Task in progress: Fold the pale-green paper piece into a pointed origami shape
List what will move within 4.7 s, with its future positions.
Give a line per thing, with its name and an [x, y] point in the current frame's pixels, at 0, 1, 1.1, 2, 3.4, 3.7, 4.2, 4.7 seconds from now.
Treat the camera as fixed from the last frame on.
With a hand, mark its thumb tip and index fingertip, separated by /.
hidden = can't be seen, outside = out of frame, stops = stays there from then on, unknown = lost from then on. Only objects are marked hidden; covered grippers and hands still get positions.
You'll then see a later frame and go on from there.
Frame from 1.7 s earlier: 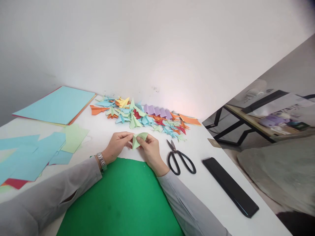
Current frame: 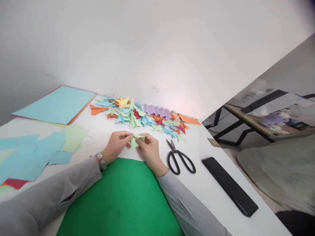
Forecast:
left hand: [135, 136]/[136, 137] [135, 139]/[136, 134] [135, 139]/[137, 137] [133, 139]/[136, 140] [135, 142]/[139, 145] [136, 142]/[139, 147] [131, 139]/[136, 139] [133, 138]/[134, 142]
right hand: [136, 138]/[137, 136] [136, 140]/[138, 136] [137, 140]/[138, 136] [135, 142]/[136, 140] [131, 143]/[132, 143] [132, 144]/[131, 143] [135, 142]/[136, 140] [133, 141]/[135, 143]

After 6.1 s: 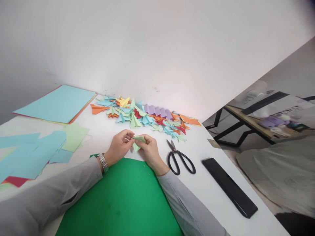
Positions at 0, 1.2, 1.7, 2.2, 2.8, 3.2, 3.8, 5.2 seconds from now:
pale-green folded paper: [138, 143] [134, 137] [133, 139] [135, 141] stops
left hand: [135, 139]/[134, 137] [136, 135]/[131, 135] [138, 138]/[132, 136] [135, 137]/[134, 136] [131, 140]/[138, 140] [133, 139]/[135, 139] [131, 131]/[131, 132] [133, 136]/[136, 135]

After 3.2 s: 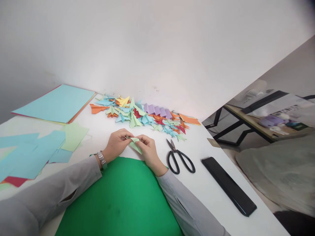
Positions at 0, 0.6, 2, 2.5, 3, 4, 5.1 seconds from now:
left hand: [132, 138]/[135, 138] [131, 131]/[130, 132] [133, 136]/[135, 135] [133, 135]/[135, 136] [133, 132]/[134, 134] [136, 135]/[134, 137] [130, 128]/[132, 135]

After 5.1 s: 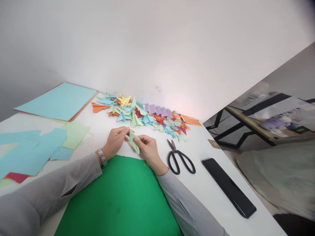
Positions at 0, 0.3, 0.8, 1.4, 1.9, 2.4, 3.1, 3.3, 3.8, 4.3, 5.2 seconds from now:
left hand: [131, 127]/[133, 134] [134, 129]/[131, 137] [137, 137]/[135, 137] [136, 135]/[134, 137] [135, 133]/[130, 139] [135, 133]/[132, 138] [136, 133]/[139, 135] [138, 140]/[139, 132] [138, 135]/[134, 136] [138, 136]/[134, 137] [140, 136]/[131, 141]
right hand: [133, 138]/[133, 139] [133, 139]/[132, 140] [133, 138]/[132, 141] [133, 137]/[133, 134] [132, 140]/[131, 133] [134, 138]/[132, 135] [139, 134]/[135, 135] [144, 131]/[135, 133] [134, 137]/[136, 132] [132, 137]/[132, 143] [132, 138]/[133, 149]

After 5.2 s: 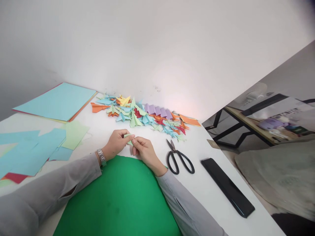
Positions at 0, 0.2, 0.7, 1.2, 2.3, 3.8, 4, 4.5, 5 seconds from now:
pale-green folded paper: [129, 138] [129, 137] [129, 139] [135, 136] [134, 140] [132, 142] [134, 142] [135, 138] [136, 138]
left hand: [139, 136]/[131, 142] [136, 131]/[129, 139] [136, 136]/[135, 136] [137, 135]/[133, 132] [136, 135]/[133, 133] [137, 138]/[133, 140] [137, 135]/[133, 140] [134, 128]/[134, 130] [137, 136]/[135, 136]
right hand: [132, 138]/[133, 149] [131, 138]/[131, 145] [131, 139]/[131, 144] [137, 134]/[137, 140] [136, 135]/[136, 139] [135, 135]/[136, 142] [136, 135]/[137, 142] [138, 132]/[138, 140] [140, 132]/[140, 139]

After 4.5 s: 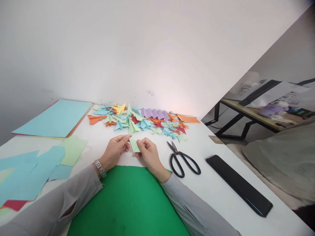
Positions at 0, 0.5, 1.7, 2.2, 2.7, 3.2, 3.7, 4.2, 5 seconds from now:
pale-green folded paper: [134, 146] [136, 145] [133, 147] [134, 149] [136, 153] [138, 151] [136, 147] [136, 143] [134, 148]
left hand: [131, 136]/[133, 138] [136, 143]/[135, 143] [136, 143]/[134, 146] [137, 145]/[134, 148] [141, 151]/[136, 152] [140, 149]/[137, 152] [134, 140]/[134, 143] [132, 142]/[133, 139] [135, 144]/[132, 143]
right hand: [137, 139]/[138, 147] [139, 139]/[140, 146] [136, 140]/[139, 150] [136, 141]/[137, 157] [138, 139]/[140, 152] [143, 136]/[141, 150] [144, 136]/[136, 144] [139, 139]/[136, 136] [135, 141]/[132, 140]

